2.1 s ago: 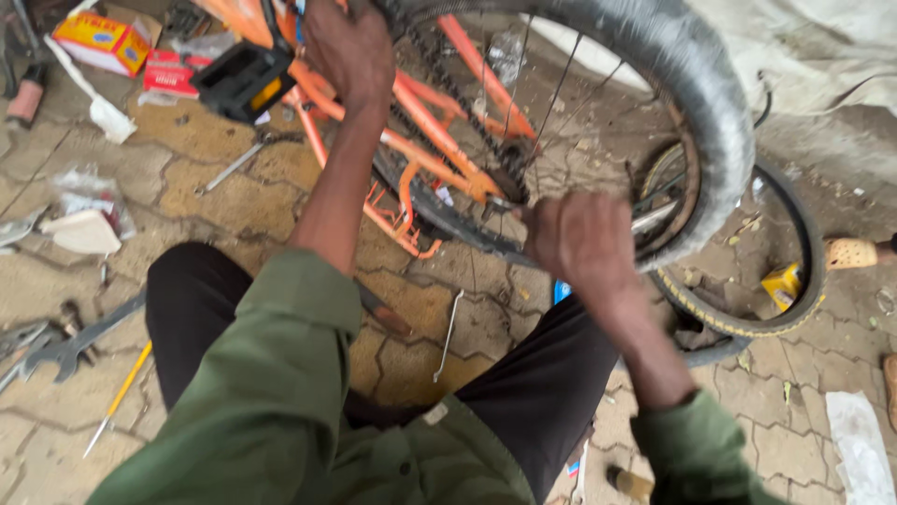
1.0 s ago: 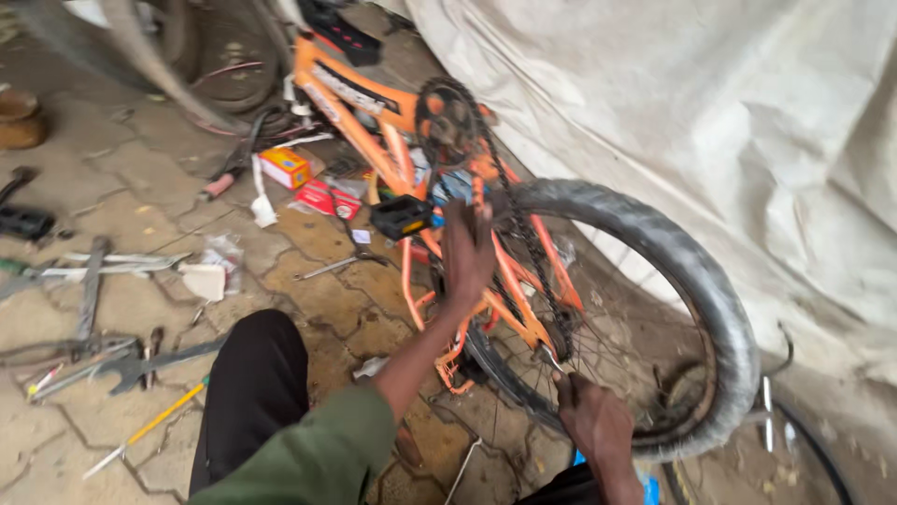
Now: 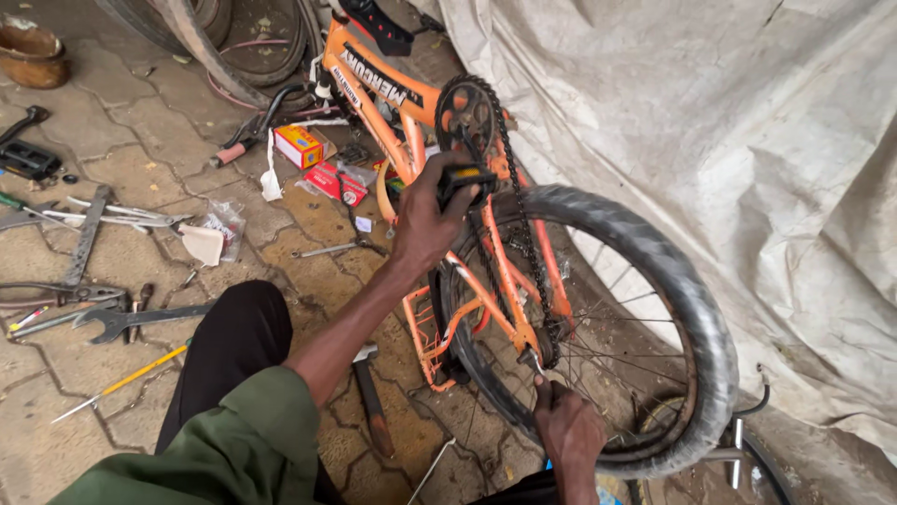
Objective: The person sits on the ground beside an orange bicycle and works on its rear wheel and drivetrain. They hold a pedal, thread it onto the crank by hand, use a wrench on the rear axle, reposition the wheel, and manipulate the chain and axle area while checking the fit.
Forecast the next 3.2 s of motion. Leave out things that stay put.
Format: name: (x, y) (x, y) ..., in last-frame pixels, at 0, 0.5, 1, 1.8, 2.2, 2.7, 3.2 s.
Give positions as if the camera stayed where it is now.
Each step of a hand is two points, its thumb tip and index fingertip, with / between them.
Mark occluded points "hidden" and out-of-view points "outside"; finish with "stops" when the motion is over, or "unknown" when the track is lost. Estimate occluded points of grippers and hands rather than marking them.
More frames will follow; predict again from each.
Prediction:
black pedal with crank: (464, 180) (477, 164) (470, 179) (473, 160) (474, 160) (434, 201) (383, 159)
left hand: (472, 189)/(461, 161) (484, 172)/(478, 142) (477, 184)/(469, 157) (475, 154)/(463, 125) (478, 157)/(463, 127) (434, 208)/(423, 186) (385, 156)/(379, 141)

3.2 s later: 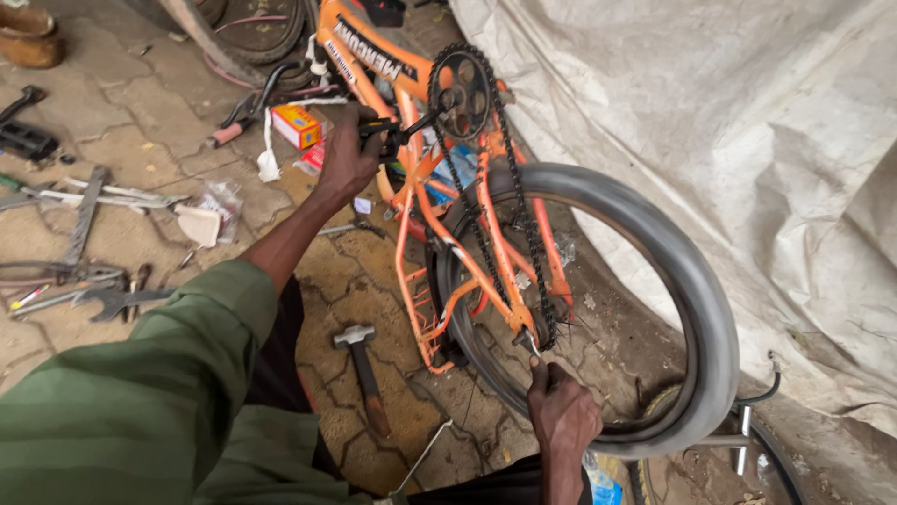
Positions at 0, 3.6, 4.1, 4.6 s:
black pedal with crank: (376, 136) hidden hidden (378, 164)
bicycle chain: (519, 194) (520, 252) stops
right hand: (535, 360)/(543, 376) (527, 360)/(511, 349) (518, 364)/(500, 353) (522, 372)/(513, 356)

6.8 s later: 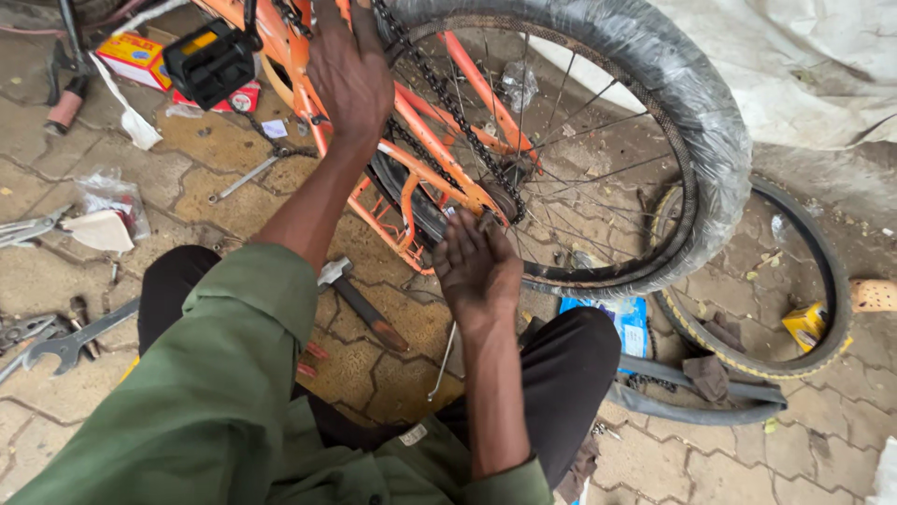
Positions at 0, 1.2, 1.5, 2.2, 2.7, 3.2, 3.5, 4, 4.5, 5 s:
bicycle chain: (446, 101) (446, 101) (446, 101) (404, 35) (426, 27) (466, 93) (472, 98) (401, 12) outside outside
left hand: (358, 0)/outside (364, 0)/outside (368, 3)/(350, 3) (401, 64)/(357, 63) (422, 117)/(389, 109) (438, 116)/(375, 102) (442, 119)/(375, 98) (445, 113)/(393, 82) (444, 114)/(339, 107) (440, 116)/(337, 107)
right hand: (499, 236)/(476, 227) (702, 277)/(686, 252) (685, 264)/(658, 230) (480, 153)/(493, 126) (504, 153)/(514, 132) (497, 181)/(525, 174) (522, 198)/(537, 180) (505, 151)/(509, 133) (450, 62)/(449, 25) outside

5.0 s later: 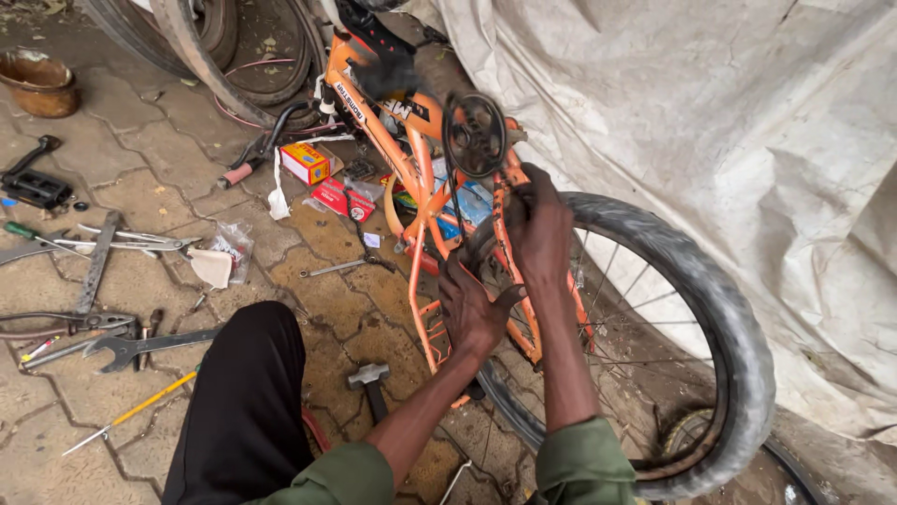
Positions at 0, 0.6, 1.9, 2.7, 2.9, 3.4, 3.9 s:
bicycle wheel with wrapped tire: (610, 344) (610, 344) (608, 376) (610, 379) (602, 377) (598, 373) (581, 363)
bicycle chain: (505, 189) (542, 241) (533, 389) (550, 382) (547, 388) (537, 394) (476, 386)
left hand: (527, 291)/(451, 256) (522, 294)/(453, 264) (517, 294)/(484, 270) (606, 420)/(558, 376) (605, 415)/(573, 394) (552, 423)/(543, 415) (516, 408)/(511, 398)
right hand: (516, 203)/(522, 177) (596, 324)/(591, 293) (572, 406)/(584, 398) (688, 400)/(709, 398) (668, 387)/(696, 382) (657, 356)/(698, 349) (644, 355)/(692, 335)

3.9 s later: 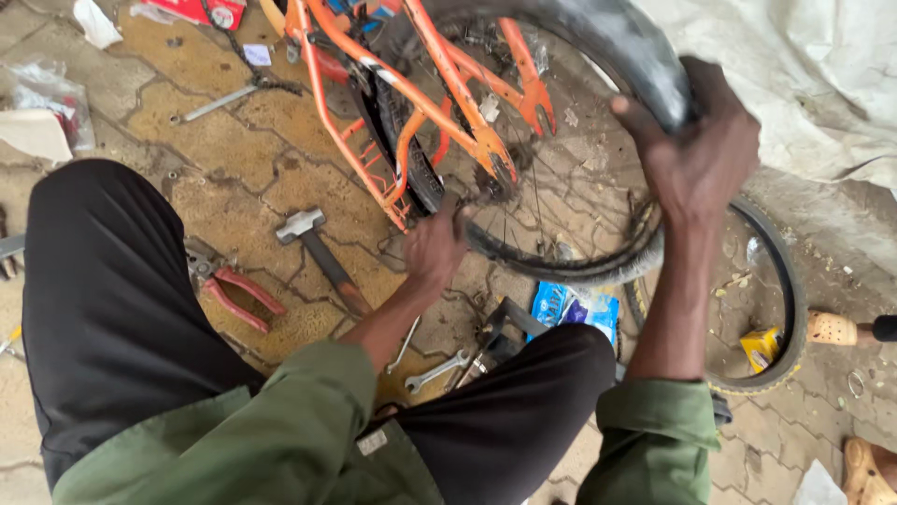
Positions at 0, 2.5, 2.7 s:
orange bicycle frame: (435, 91) hidden (400, 81)
bicycle wheel with wrapped tire: (530, 140) (596, 242) (596, 242)
bicycle chain: (428, 203) (336, 122) (336, 122)
hammer with dark handle: (325, 261) (471, 331) (486, 326)
right hand: (615, 111)/(682, 67) (438, 322)/(449, 306) (455, 297)/(473, 286)

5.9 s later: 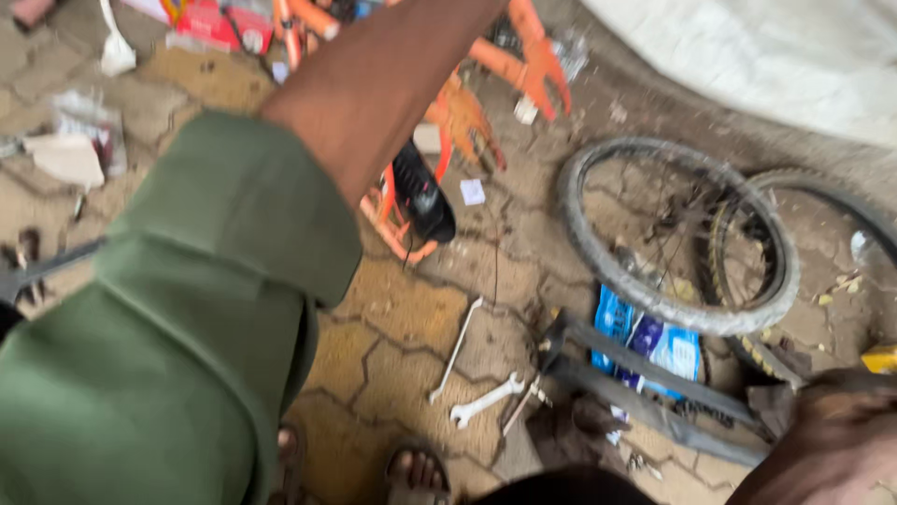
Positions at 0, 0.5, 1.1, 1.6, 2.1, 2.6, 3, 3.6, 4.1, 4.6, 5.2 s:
orange bicycle frame: hidden (416, 61) (426, 35) (419, 58) (409, 26) (411, 22) (383, 9) (408, 41) (403, 44) (391, 45) (389, 42)
hammer with dark handle: (716, 300) (506, 202) (595, 289) (593, 231) (592, 161) (620, 130) (645, 101) (520, 185) (769, 290) (456, 199) (455, 317)
right hand: (837, 371)/(843, 369) (474, 270)/(478, 253) (564, 314)/(567, 305) (814, 258)/(826, 256) (563, 218)/(576, 216) (830, 300)/(836, 307) (577, 152)/(594, 154) (481, 245)/(500, 222) (741, 309)/(733, 297) (488, 274)/(497, 250) (449, 354)/(468, 332)

